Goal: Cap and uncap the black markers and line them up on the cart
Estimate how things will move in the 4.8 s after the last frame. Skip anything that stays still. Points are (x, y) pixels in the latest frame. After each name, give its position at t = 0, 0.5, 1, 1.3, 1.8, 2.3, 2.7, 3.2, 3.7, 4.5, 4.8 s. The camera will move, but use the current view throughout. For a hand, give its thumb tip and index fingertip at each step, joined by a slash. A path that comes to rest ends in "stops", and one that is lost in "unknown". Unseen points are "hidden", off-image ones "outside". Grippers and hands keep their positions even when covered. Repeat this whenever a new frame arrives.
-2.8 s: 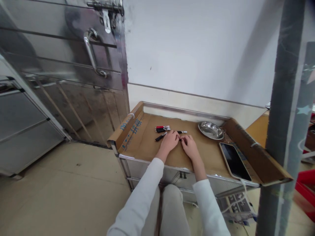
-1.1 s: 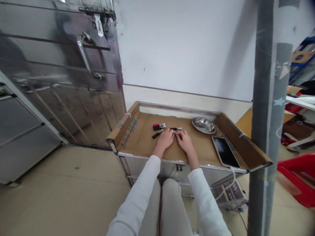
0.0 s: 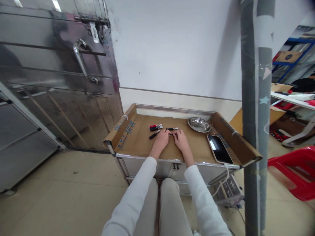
black marker with white barrel: (171, 129) (171, 129) (173, 132) (174, 133) (174, 131) (159, 133) (154, 131) (153, 129) stops
left hand: (168, 135)/(171, 135) (168, 135)/(172, 134) (170, 134)/(171, 132) (170, 134)/(170, 133) (170, 133)/(170, 132) (160, 133)/(160, 131) (157, 132)/(157, 130) (158, 132)/(158, 130) (167, 136)/(169, 137) stops
right hand: (175, 135)/(172, 135) (173, 136)/(171, 135) (181, 133)/(180, 133) (182, 134)/(181, 133) (181, 133)/(179, 131) (177, 136)/(178, 127) (177, 135)/(176, 134) stops

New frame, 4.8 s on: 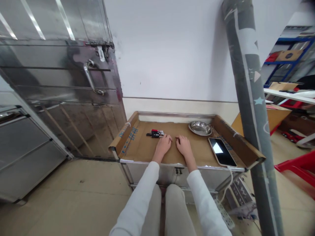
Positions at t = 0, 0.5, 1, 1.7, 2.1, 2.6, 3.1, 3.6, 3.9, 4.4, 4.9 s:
black marker with white barrel: (155, 134) (155, 134) (155, 135) (155, 135) (156, 134) (162, 136) stops
left hand: (169, 140)/(171, 141) (168, 139)/(170, 140) (163, 138)/(160, 135) (162, 138)/(159, 135) (163, 138)/(161, 135) (166, 139)/(165, 136) stops

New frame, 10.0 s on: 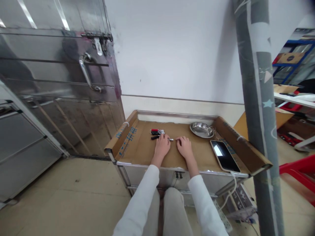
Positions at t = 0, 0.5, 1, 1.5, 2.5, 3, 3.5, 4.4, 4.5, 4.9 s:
black marker with white barrel: (165, 139) (169, 140) (171, 140) (172, 139) (174, 138) (174, 140) stops

